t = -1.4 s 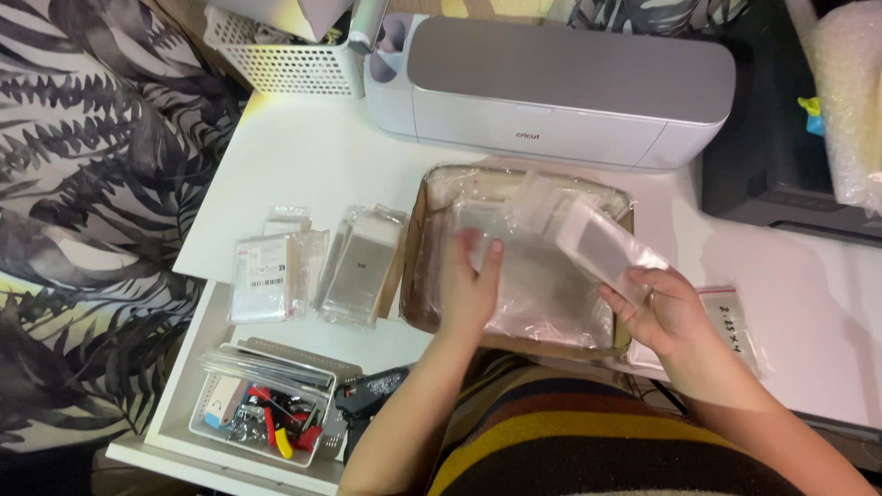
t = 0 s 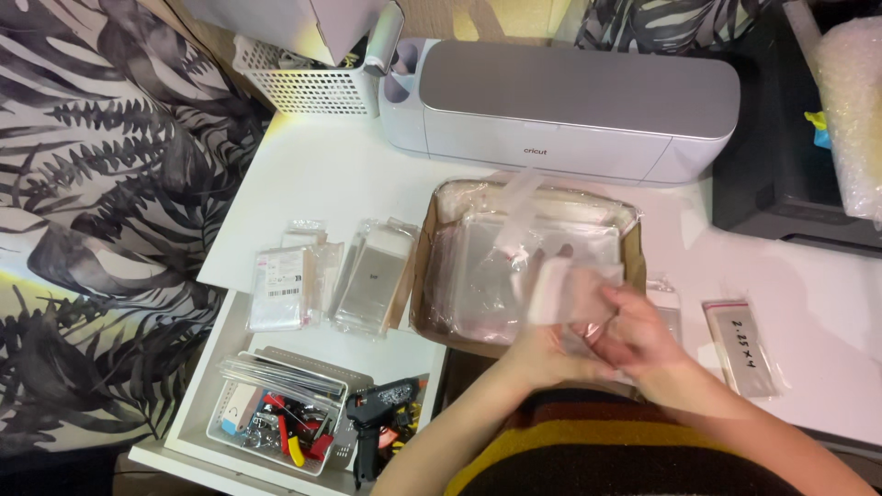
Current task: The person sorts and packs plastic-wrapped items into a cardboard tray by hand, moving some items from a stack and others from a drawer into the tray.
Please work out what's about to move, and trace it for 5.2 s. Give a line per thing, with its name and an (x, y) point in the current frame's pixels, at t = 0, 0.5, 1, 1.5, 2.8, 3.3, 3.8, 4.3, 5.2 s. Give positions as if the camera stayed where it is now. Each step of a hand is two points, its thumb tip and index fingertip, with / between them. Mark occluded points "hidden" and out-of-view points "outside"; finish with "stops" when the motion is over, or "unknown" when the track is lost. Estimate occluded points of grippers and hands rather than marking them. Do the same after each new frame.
stack of small clear plastic sleeves: (569, 300) (535, 307) (569, 332) (571, 320) (547, 352) (561, 346) (565, 332) (539, 289) (589, 354)
left hand: (600, 380)/(553, 274) (496, 289)/(550, 252) (550, 324)/(549, 303) (539, 308)/(542, 291) (541, 311)/(571, 302) (559, 314)/(576, 304) (568, 341)/(595, 325) (548, 311)/(575, 282) (578, 318)/(617, 327)
right hand: (600, 278)/(584, 291) (593, 336)/(565, 343) (595, 352)/(579, 323) (599, 346)/(575, 323) (577, 321)/(579, 316) (567, 295)/(543, 285) (580, 292)/(561, 269) (559, 360)/(572, 339) (577, 305)/(576, 296)

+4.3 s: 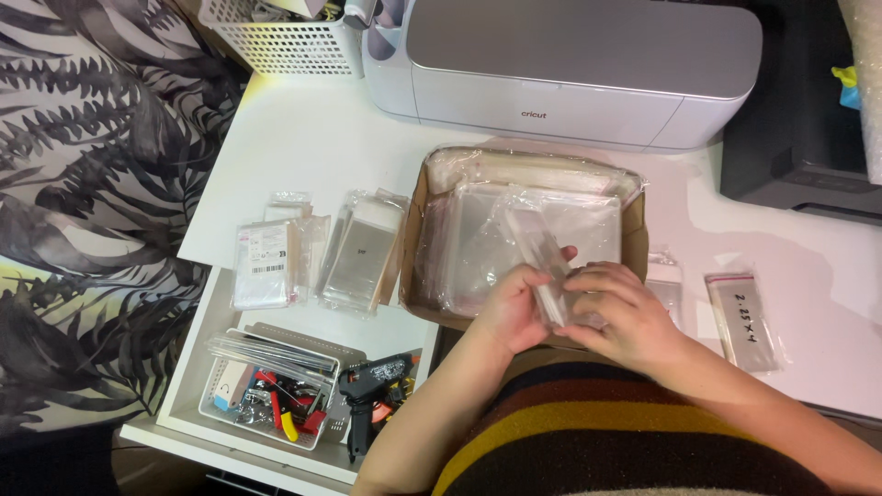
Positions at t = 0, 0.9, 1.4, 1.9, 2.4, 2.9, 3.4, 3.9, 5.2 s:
stack of small clear plastic sleeves: (539, 265) (590, 332) (591, 334) (596, 329) (545, 251) (542, 259) (591, 268) (593, 282) (569, 319)
empty clear wrapper with red mark: (493, 237) (493, 237) (493, 237) (493, 237) (493, 237) (493, 237) (493, 237) (493, 237) (568, 273)
left hand: (548, 287)/(576, 256) (579, 294)/(619, 302) (578, 284)/(620, 288) (619, 344)/(626, 312) (551, 253)/(575, 229) (561, 270)/(576, 239) (617, 304)/(613, 255) (613, 306)/(634, 290) (528, 279)/(531, 272)
right hand: (559, 339)/(573, 317) (579, 282)/(578, 273) (584, 281)/(589, 268) (587, 265)/(576, 250) (560, 336)/(565, 316) (570, 334)/(568, 332) (620, 289)/(604, 306) (617, 332)/(607, 330) (603, 341)/(599, 347)

